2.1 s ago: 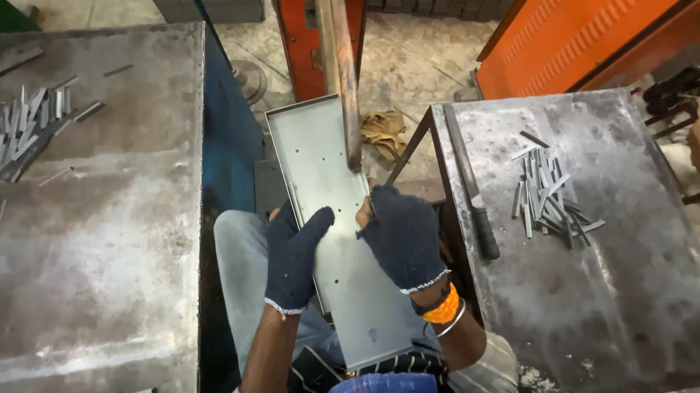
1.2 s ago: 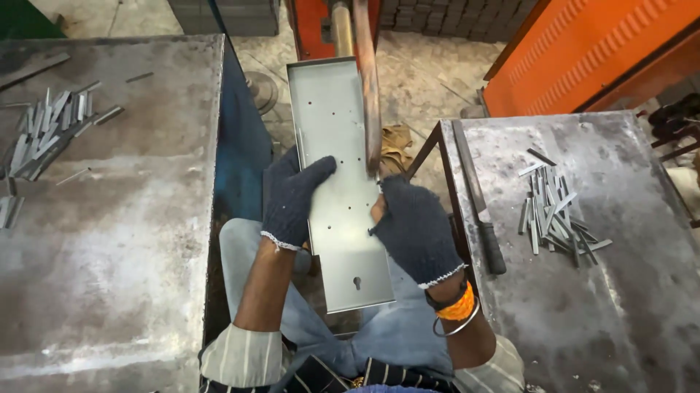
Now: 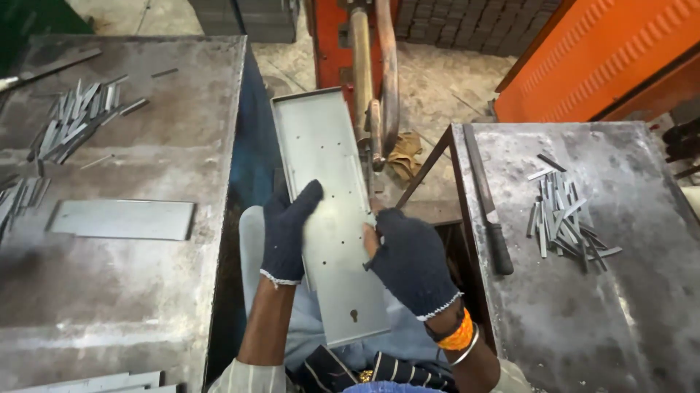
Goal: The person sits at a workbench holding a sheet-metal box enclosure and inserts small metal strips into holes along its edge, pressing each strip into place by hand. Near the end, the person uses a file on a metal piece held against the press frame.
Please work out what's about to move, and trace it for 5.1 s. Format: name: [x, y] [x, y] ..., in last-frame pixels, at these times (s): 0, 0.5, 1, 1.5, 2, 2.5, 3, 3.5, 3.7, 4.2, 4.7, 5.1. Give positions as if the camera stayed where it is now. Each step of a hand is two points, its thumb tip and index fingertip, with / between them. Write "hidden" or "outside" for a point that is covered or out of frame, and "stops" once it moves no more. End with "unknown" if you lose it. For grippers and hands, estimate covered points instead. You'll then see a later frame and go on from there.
grey sheet-metal tray with holes: [331, 216] [261, 251] [142, 378] outside outside outside outside hidden hidden hidden hidden hidden
grey sheet-metal tray with holes: [120, 219] [120, 219] [120, 219] [120, 219] [120, 219] [172, 227] [203, 264] [236, 228] [279, 218] [411, 256] [398, 255] [395, 242]
small flat metal bar: hidden hidden [192, 324] [173, 333] [224, 275] [241, 260] [248, 257] [304, 208] [336, 214] hidden hidden hidden
left hand: [314, 187]/[320, 175] [249, 227]/[239, 209] [123, 373]/[111, 372] [93, 377]/[52, 391] [225, 230]/[201, 229] [221, 244]/[175, 200] [236, 261]/[194, 257] [231, 232]/[238, 214] [275, 232]/[278, 216] [388, 238]/[387, 225] [362, 231]/[365, 224] [365, 227]/[363, 219]
right hand: [369, 229]/[371, 203] [300, 233]/[315, 234] [203, 325]/[204, 319] [184, 338]/[185, 337] [232, 280]/[233, 279] [248, 265]/[247, 263] [256, 263]/[255, 262] [306, 215]/[306, 221] [339, 221]/[341, 223] [438, 227]/[441, 224] [544, 216]/[561, 222] [532, 218]/[544, 225]

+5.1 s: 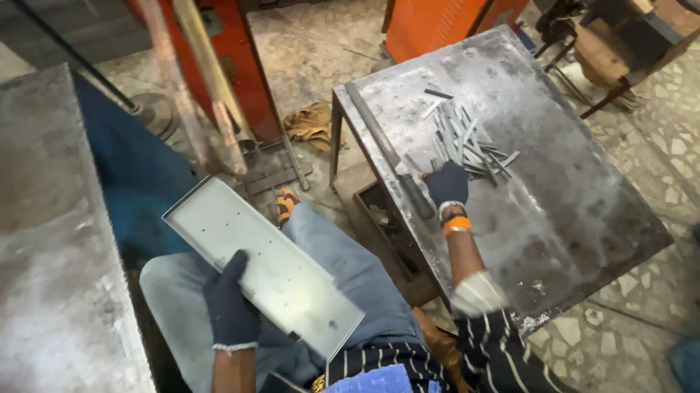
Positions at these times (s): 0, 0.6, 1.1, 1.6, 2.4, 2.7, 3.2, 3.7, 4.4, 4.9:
grey sheet-metal tray with holes: [265, 267] [241, 268] [223, 277] [228, 282] [231, 281] [227, 283] [234, 285] [228, 284] [213, 299] [206, 299]
small flat metal bar: hidden hidden hidden [241, 258] [230, 278] [231, 279] [234, 269] [231, 280] hidden hidden
thin metal strip: [416, 167] [246, 253] hidden hidden hidden hidden hidden [235, 273] [242, 254] [233, 228]
thin metal strip: hidden hidden [236, 263] [236, 271] hidden hidden hidden hidden [232, 289] [225, 287]
left hand: [240, 257]/[241, 246] [241, 270]/[248, 262] [235, 276]/[240, 267] [237, 282]/[239, 270] [240, 285]/[243, 274] [240, 288]/[242, 275] [243, 287]/[247, 272] [242, 288]/[244, 275] [222, 296]/[219, 273] [215, 294]/[212, 266]
right hand: [427, 171]/[440, 173] [265, 261]/[279, 255] [262, 281]/[265, 269] [249, 264]/[254, 254] [244, 284]/[243, 274] [244, 286]/[246, 275] [249, 281]/[249, 271] [244, 283]/[243, 271] [245, 271]/[259, 269] [239, 270]/[244, 254]

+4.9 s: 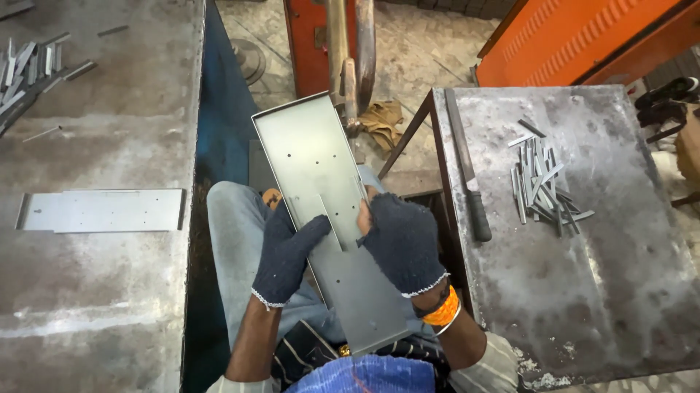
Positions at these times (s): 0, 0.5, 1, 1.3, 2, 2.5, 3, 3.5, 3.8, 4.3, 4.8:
grey sheet-metal tray with holes: [331, 222] [336, 182] [338, 181] [337, 187] [330, 150] [328, 137] [330, 140] [312, 173] [276, 199] [243, 214] [212, 253]
thin metal strip: [362, 170] [366, 141] [368, 139] [364, 143] [363, 132] hidden hidden hidden hidden hidden hidden
thin metal strip: [330, 222] [335, 171] [333, 167] [333, 170] [326, 131] [321, 119] [325, 120] [304, 158] [268, 191] [237, 203] [215, 230]
left hand: [324, 223]/[321, 200] [326, 170]/[320, 139] [325, 166]/[318, 134] [325, 167]/[315, 130] [319, 129]/[315, 95] [313, 116]/[310, 87] [316, 119]/[305, 81] [298, 153]/[293, 121] [261, 189]/[239, 159] [242, 215]/[221, 197] [192, 251]/[173, 239]
right hand: [360, 208]/[367, 196] [366, 156]/[382, 164] [361, 158]/[378, 162] [361, 159]/[376, 165] [371, 166]/[380, 158] [368, 149]/[380, 150] [369, 163]/[378, 162] [349, 184]/[366, 185] [307, 194]/[328, 202] [250, 220]/[257, 212] [215, 248]/[224, 239]

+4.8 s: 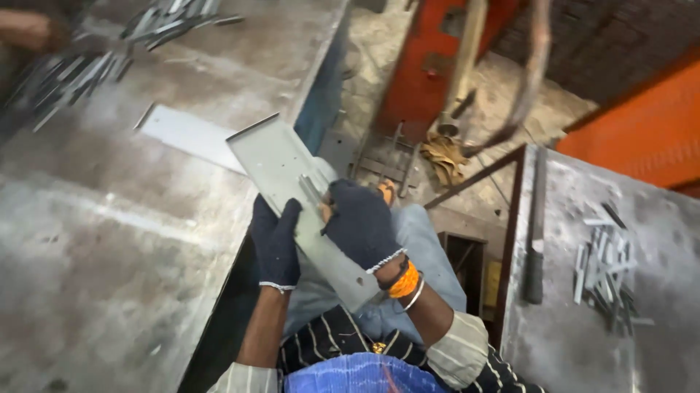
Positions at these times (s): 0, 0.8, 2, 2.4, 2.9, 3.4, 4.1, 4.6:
grey sheet-metal tray with holes: [304, 213] [140, 302] [140, 302] [140, 302] [140, 302] [140, 302] hidden hidden
grey sheet-metal tray with holes: [195, 138] [195, 138] [260, 201] [289, 172] [339, 185] [392, 196] [448, 221] [451, 211]
small flat metal bar: [311, 191] [276, 222] [325, 198] [335, 181] hidden hidden hidden hidden
thin metal strip: [326, 194] [282, 216] [330, 195] [343, 179] [389, 178] [445, 178] [502, 198] [509, 184]
left hand: [294, 204]/[281, 187] [168, 243]/[147, 234] [287, 192]/[245, 175] [286, 156]/[275, 152] [344, 180]/[338, 164] [390, 197]/[388, 178] [456, 207]/[454, 185] [466, 189]/[466, 169]
right hand: [322, 209]/[330, 204] [286, 231]/[297, 222] [329, 209]/[341, 207] [340, 196]/[351, 196] [383, 187]/[395, 187] [440, 204]/[452, 172] [495, 221]/[504, 212] [495, 206]/[505, 212]

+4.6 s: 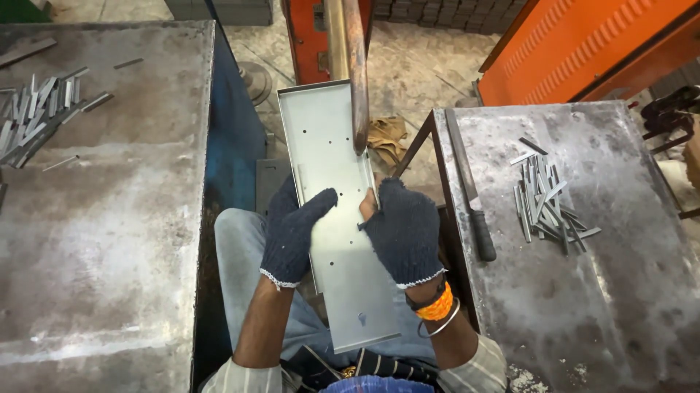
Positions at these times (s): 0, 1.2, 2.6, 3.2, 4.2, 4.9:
grey sheet-metal tray with holes: [338, 216] [330, 169] [289, 216] outside hidden hidden
grey sheet-metal tray with holes: hidden hidden [100, 226] [100, 226] [132, 210] [171, 273]
small flat metal bar: hidden hidden hidden [212, 309] [217, 252] [242, 250]
left hand: [331, 195]/[329, 174] [321, 145]/[321, 126] [273, 202]/[267, 184] outside [198, 216]/[166, 178] [214, 256]/[164, 251]
right hand: [364, 200]/[375, 201] [367, 202]/[372, 181] [308, 201]/[322, 208] [216, 323]/[235, 315] [223, 259]/[232, 257] [249, 257]/[255, 257]

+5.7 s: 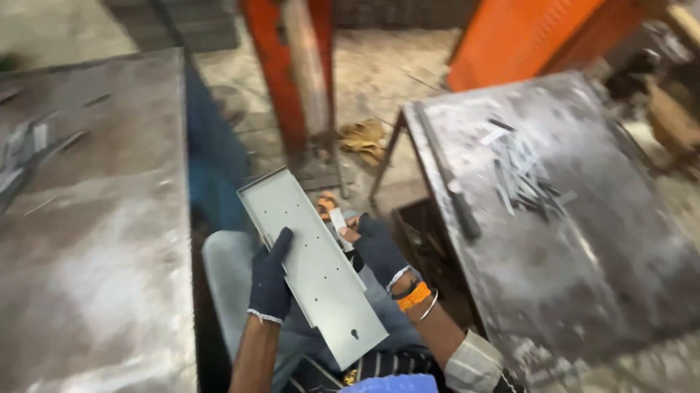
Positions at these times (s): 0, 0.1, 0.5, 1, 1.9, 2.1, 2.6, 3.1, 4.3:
grey sheet-metal tray with holes: [312, 267] [353, 261] [421, 248] [392, 236] [320, 261] [315, 258] [293, 253] [285, 215] [273, 173]
small flat metal bar: [340, 226] [378, 214] hidden hidden hidden hidden hidden hidden hidden
thin metal strip: hidden hidden hidden [506, 183] [322, 237] [323, 240] [336, 217] [318, 169] hidden
left hand: [289, 235]/[291, 227] [323, 232]/[322, 222] [367, 224]/[369, 222] [345, 241]/[345, 229] [319, 250]/[319, 241] [319, 250]/[319, 243] [308, 246]/[297, 230] [289, 195]/[284, 176] [278, 148]/[277, 134]
right hand: [341, 229]/[346, 231] [378, 223]/[380, 227] [503, 202]/[525, 203] [501, 198]/[513, 203] [332, 244]/[335, 242] [333, 256]/[334, 243] [338, 234]/[335, 206] [318, 192]/[329, 189] [327, 179]/[333, 172]

